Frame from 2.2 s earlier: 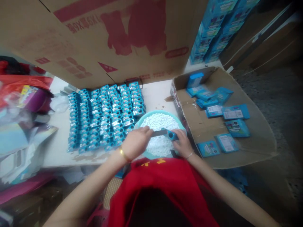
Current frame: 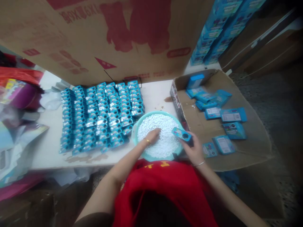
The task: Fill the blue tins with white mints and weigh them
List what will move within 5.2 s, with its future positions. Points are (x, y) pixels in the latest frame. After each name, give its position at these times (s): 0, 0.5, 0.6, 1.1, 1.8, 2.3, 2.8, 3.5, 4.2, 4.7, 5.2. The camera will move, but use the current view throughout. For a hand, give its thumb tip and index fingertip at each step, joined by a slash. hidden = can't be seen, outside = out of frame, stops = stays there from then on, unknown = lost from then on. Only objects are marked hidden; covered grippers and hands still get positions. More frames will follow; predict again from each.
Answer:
metal scoop: (160, 131) (157, 136) (159, 138) (165, 137) (160, 137) (159, 139) (169, 140) (83, 160) (140, 146) (156, 125) (146, 113)
blue tin: (182, 134) (172, 134) (170, 135) (168, 135) (180, 132) (166, 137) (171, 145) (88, 164) (94, 153) stops
turquoise bowl of white mints: (159, 136) (159, 136) (159, 136) (159, 136) (159, 136) (159, 136) (159, 136) (159, 136) (158, 137) (178, 126) (178, 123)
shallow open cardboard box: (219, 121) (219, 121) (219, 121) (219, 121) (219, 121) (219, 121) (219, 121) (219, 121) (220, 123) (238, 122) (230, 115)
left hand: (158, 136)/(161, 132) (148, 141)/(152, 137) (151, 142)/(153, 139) (155, 138)/(155, 139) (157, 140)/(158, 136) (151, 143)/(153, 140) (158, 151)/(157, 141) (85, 168)/(82, 164) (141, 152)/(138, 146) (157, 133)/(155, 125) (143, 121)/(145, 119)
right hand: (181, 141)/(186, 133) (178, 141)/(175, 132) (176, 141)/(172, 132) (175, 141)/(171, 133) (180, 138)/(184, 130) (174, 143)/(169, 135) (169, 147)/(168, 140) (177, 130)/(179, 123) (190, 125)/(188, 126) (205, 117)/(203, 121) (208, 116)/(207, 120)

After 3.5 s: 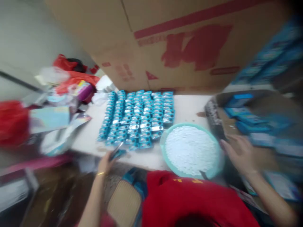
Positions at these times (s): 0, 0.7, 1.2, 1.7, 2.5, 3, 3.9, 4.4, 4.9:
metal scoop: (117, 149) (169, 151) (190, 135) (179, 120) (207, 137) (216, 141) (234, 130) (222, 122) (230, 125)
blue tin: (118, 154) (124, 147) stops
blue tin: outside outside outside outside outside outside (278, 125) (286, 122) (279, 131)
turquoise bowl of white mints: (191, 151) (191, 148) (216, 141) (217, 137) stops
shallow open cardboard box: (261, 142) (286, 150) outside outside outside stops
left hand: (117, 157)/(115, 152) (171, 157)/(166, 151) (191, 143)/(188, 134) (175, 127)/(177, 126) (202, 139)/(198, 136) (215, 144)/(216, 141) (227, 129)/(226, 132) (213, 124)/(214, 126) unknown
right hand: (223, 143)/(224, 137) (234, 142)/(229, 144) (257, 138)/(252, 142) (263, 137)/(259, 143) (289, 153)/(290, 144) (298, 145)/(290, 140) (248, 145)/(243, 133) (253, 142)/(252, 132) (254, 149)/(255, 142)

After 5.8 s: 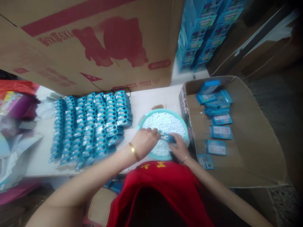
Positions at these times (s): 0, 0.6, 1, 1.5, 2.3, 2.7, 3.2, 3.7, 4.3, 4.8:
metal scoop: (162, 135) (161, 134) (157, 137) (163, 137) (160, 136) (161, 137) (162, 135) (155, 139) (127, 123) (153, 143)
blue tin: (168, 137) (177, 133) (176, 132) (168, 136) (179, 130) (178, 131) (167, 136) (152, 146) (128, 127) (124, 128)
blue tin: (216, 148) (216, 148) (216, 148) (216, 148) (216, 148) (216, 148) (216, 148) (216, 148) (211, 145) (224, 137)
left hand: (156, 138)/(155, 139) (159, 139)/(161, 137) (152, 140)/(152, 137) (156, 138)/(156, 140) (160, 141)/(161, 138) (153, 140)/(155, 137) (159, 138)/(158, 140) (149, 148)/(149, 142) (125, 130)/(123, 126) (152, 146)/(152, 146)
right hand: (171, 142)/(168, 135) (177, 138)/(181, 132) (177, 138)/(180, 131) (172, 142)/(170, 134) (178, 136)/(183, 129) (178, 136)/(182, 129) (172, 142)/(169, 134) (156, 149)/(154, 141) (216, 153)/(211, 139) (220, 136)/(228, 133)

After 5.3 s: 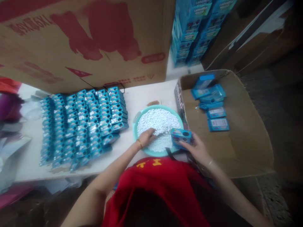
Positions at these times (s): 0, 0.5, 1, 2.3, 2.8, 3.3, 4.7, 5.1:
metal scoop: (160, 132) (157, 131) (158, 129) (159, 131) (147, 129) (158, 132) (162, 132) (158, 133)
blue tin: (181, 136) (168, 131) (170, 133) (165, 131) (174, 128) (177, 126) (174, 125) (173, 126)
left hand: (156, 136)/(156, 132) (151, 134)/(152, 131) (149, 131)/(149, 131) (153, 133)/(153, 132) (142, 130)/(143, 131) (155, 135)/(155, 133) (160, 137)/(163, 135) (151, 136)/(152, 133)
right hand: (182, 142)/(184, 132) (172, 137)/(169, 129) (172, 138)/(170, 130) (171, 137)/(166, 129) (175, 134)/(178, 126) (176, 132)/(181, 124) (174, 131)/(177, 123) (175, 131)/(177, 123)

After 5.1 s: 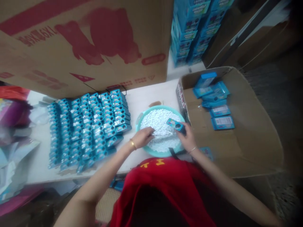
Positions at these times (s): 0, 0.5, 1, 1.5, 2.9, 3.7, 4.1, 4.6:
metal scoop: (161, 134) (166, 133) (166, 138) (121, 132) (164, 133) (159, 136) (157, 133) (155, 133)
blue tin: (176, 125) (169, 132) (164, 144) (124, 134) stops
blue tin: (206, 154) (206, 154) (206, 154) (200, 153) (181, 158) (169, 137) (170, 137) (161, 131)
left hand: (154, 137)/(154, 134) (160, 134)/(159, 135) (158, 147)/(158, 138) (124, 139)/(121, 135) (164, 136)/(163, 133) (153, 139)/(153, 137) (148, 134)/(148, 134) (153, 132)/(155, 129)
right hand: (178, 131)/(179, 123) (173, 137)/(169, 129) (165, 146)/(164, 134) (207, 158)/(197, 144) (184, 165)/(178, 150) (174, 143)/(170, 134) (173, 142)/(171, 133) (162, 130)/(161, 126)

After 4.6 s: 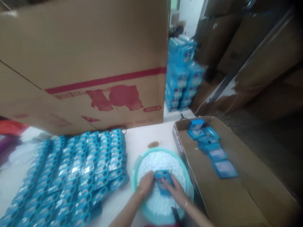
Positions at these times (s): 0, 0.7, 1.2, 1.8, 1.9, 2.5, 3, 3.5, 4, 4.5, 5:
metal scoop: (159, 185) (156, 185) (162, 188) (147, 177) (153, 177) (161, 182) (168, 185) (155, 183) (165, 186) (165, 186) (168, 190)
blue tin: (164, 182) (177, 185) (168, 187) (174, 182) (178, 178) (181, 179) (174, 186) (180, 179) (182, 175) (172, 185) (168, 201)
left hand: (155, 182)/(157, 177) (148, 189)/(150, 183) (156, 193)/(155, 194) (141, 179)/(142, 179) (148, 180)/(151, 180) (153, 187)/(155, 181) (159, 188)/(165, 180) (150, 186)/(152, 186) (159, 192)/(161, 186) (158, 191)/(159, 188) (162, 213)/(161, 188)
right hand: (165, 181)/(164, 174) (178, 192)/(178, 181) (172, 193)/(169, 182) (177, 190)/(176, 178) (179, 185)/(180, 174) (181, 185)/(184, 175) (176, 192)/(174, 180) (181, 186)/(183, 176) (181, 181)/(184, 172) (176, 192)/(173, 181) (169, 205)/(167, 189)

